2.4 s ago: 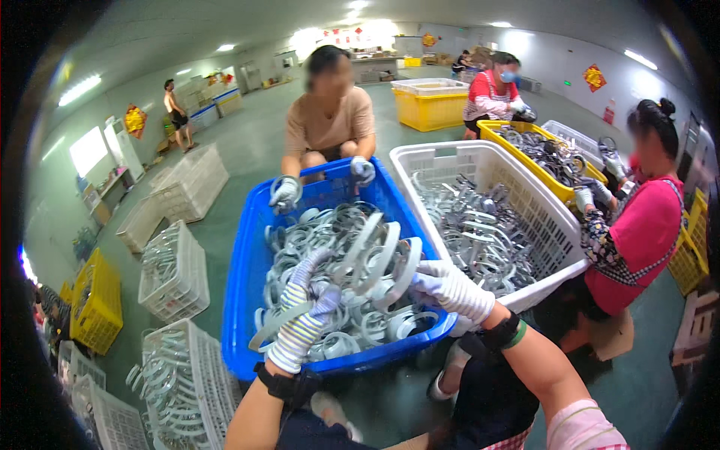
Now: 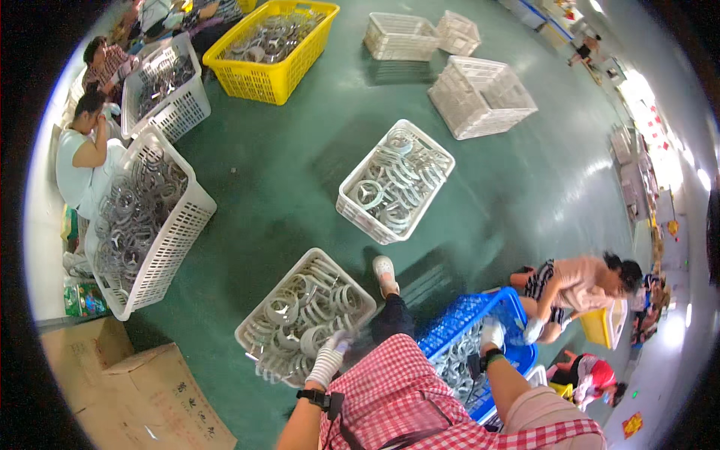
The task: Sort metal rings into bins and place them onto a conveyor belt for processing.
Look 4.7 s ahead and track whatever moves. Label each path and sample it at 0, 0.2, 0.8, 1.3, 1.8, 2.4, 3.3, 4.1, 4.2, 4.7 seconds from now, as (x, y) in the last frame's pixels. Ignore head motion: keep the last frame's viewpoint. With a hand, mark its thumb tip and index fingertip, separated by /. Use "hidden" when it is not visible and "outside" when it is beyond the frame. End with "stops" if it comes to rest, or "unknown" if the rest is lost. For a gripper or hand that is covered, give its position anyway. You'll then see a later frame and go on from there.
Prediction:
small white crate of rings: (305, 317) (305, 317) (311, 307) (302, 313) (303, 323) (296, 322) hidden (563, 72) (571, 72) (590, 72)
small white crate of rings: (396, 181) (396, 181) (400, 187) (378, 218) (380, 228) (377, 221) (491, 177) (580, 155) (587, 153) (588, 153)
left hand: (336, 349)/(337, 339) (359, 318)/(358, 313) (355, 282)/(349, 280) (352, 284)/(351, 279) (343, 283)/(339, 288) (344, 292)/(342, 288) (453, 146)/(456, 145) (573, 111)/(569, 111) (579, 111)/(575, 111) (587, 105)/(586, 107)
right hand: (475, 332)/(476, 332) (420, 258)/(418, 249) (378, 238)/(376, 224) (356, 286)/(352, 274) (435, 161)/(432, 164) (418, 175)/(417, 184) (542, 186)/(533, 193) (620, 189)/(612, 188) stops

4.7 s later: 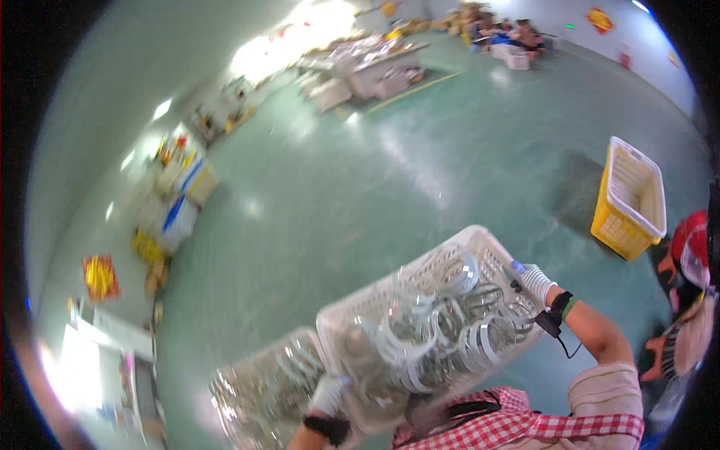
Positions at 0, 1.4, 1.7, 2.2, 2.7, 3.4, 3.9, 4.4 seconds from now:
small white crate of rings: (270, 394) (252, 391) (279, 383) (276, 260) (284, 176) (284, 128) (289, 114) (291, 101)
small white crate of rings: (430, 326) (428, 312) (438, 305) (392, 218) (351, 145) (333, 111) (330, 99) (325, 90)
left hand: (351, 386)/(353, 380) (331, 392)/(332, 386) (349, 412)/(353, 402) (318, 292)/(323, 294) (308, 189)/(310, 192) (306, 130)/(306, 131) (306, 117)/(306, 118) (305, 104)/(304, 106)
right hand: (512, 263)/(508, 277) (500, 231)/(496, 241) (501, 228)/(497, 237) (446, 183)/(445, 191) (386, 122)/(387, 129) (358, 95)/(359, 99) (351, 84)/(352, 87) (344, 79)/(344, 82)

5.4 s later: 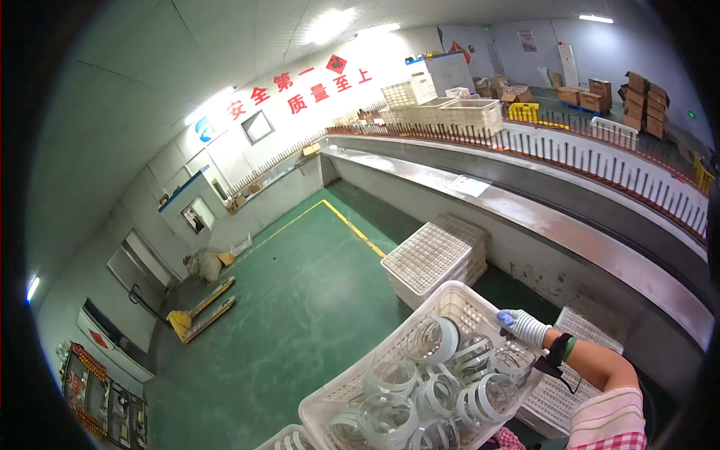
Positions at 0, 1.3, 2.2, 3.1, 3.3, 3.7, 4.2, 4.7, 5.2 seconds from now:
small white crate of rings: (287, 441) (291, 182) (348, 145) (382, 125) hidden hidden hidden hidden hidden
small white crate of rings: (422, 380) (350, 187) (385, 148) (396, 138) (397, 139) (397, 139) hidden hidden hidden
left hand: outside (319, 196)/(321, 197) (367, 157)/(369, 156) (373, 135)/(377, 135) (373, 130)/(376, 131) (378, 118)/(377, 120) (356, 189)/(356, 190) (372, 240)/(374, 242) (369, 365)/(370, 366)
right hand: (499, 316)/(493, 321) (387, 176)/(388, 182) (423, 154)/(425, 161) (417, 147)/(422, 153) (402, 155)/(410, 164) (364, 213)/(365, 222) (314, 255)/(314, 262) (295, 296)/(296, 299) (314, 346)/(313, 348)

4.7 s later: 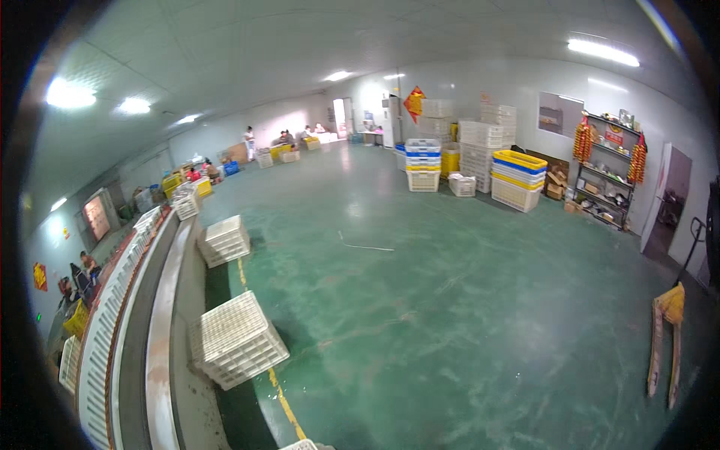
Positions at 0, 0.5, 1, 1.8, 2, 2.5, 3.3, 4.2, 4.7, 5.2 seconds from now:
left hand: outside (327, 322)/(328, 325) (312, 286)/(315, 291) (304, 242)/(303, 244) (304, 241)/(303, 243) (279, 191)/(281, 191) (266, 183)/(267, 184) (261, 176)/(260, 177) (263, 166)/(263, 167) (265, 163)/(265, 164)
right hand: (505, 445)/(506, 446) (464, 404)/(467, 405) (411, 266)/(414, 273) (373, 207)/(375, 210) (362, 191)/(363, 197) (343, 198)/(346, 200) (312, 177)/(314, 179) (295, 171)/(296, 173) (294, 162)/(296, 163) (294, 163)/(295, 163)

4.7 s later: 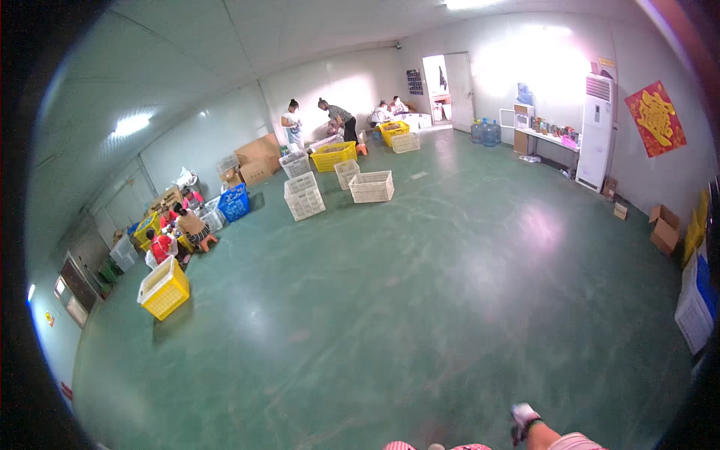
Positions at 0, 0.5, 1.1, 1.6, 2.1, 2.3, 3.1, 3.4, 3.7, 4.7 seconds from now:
empty white crate: (371, 187) (371, 187) (371, 187) (371, 187) (371, 187) (371, 187) (369, 188) (356, 164) (368, 155) (315, 161)
empty white crate: (348, 173) (348, 173) (348, 173) (348, 173) (348, 173) (348, 173) (346, 175) (346, 174) (332, 163) (282, 164)
left hand: outside (316, 334)/(316, 341) (333, 248)/(331, 254) (342, 181)/(343, 182) (343, 186)/(347, 189) (337, 190)/(340, 192) (348, 181)/(347, 180) (348, 176)/(346, 178) (330, 155)/(329, 157) (280, 157)/(280, 158)
right hand: (514, 416)/(518, 417) (466, 340)/(470, 342) (417, 205)/(419, 207) (429, 210)/(431, 214) (404, 173)/(408, 175) (393, 175)/(400, 177) (392, 186)/(391, 187) (370, 163)/(373, 164) (379, 158)/(381, 160) (322, 153)/(322, 156)

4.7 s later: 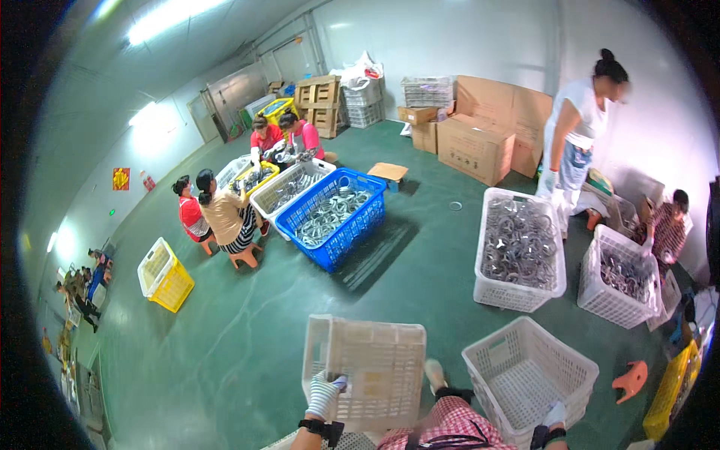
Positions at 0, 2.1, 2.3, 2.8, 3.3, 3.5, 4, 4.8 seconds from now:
empty white crate: (529, 380) (385, 239) (383, 223) (418, 196) (362, 131) (351, 122) (354, 134) (364, 135)
empty white crate: (364, 371) (264, 254) stops
large white basket of rings: (290, 191) (290, 191) (290, 191) (290, 191) (290, 191) (290, 191) (294, 196) (317, 212)
left hand: (346, 379)/(344, 376) (230, 315)/(233, 315) (227, 318)/(231, 319) (242, 251)/(244, 254) (292, 228)/(293, 230) (295, 219)/(299, 224) (286, 224)/(287, 229) (337, 228)/(339, 232)
right hand: (553, 405)/(547, 404) (420, 255)/(414, 257) (412, 237)/(418, 241) (450, 217)/(455, 221) (390, 129)/(393, 131) (378, 112)/(379, 114) (376, 106)/(375, 106) (385, 115)/(386, 116)

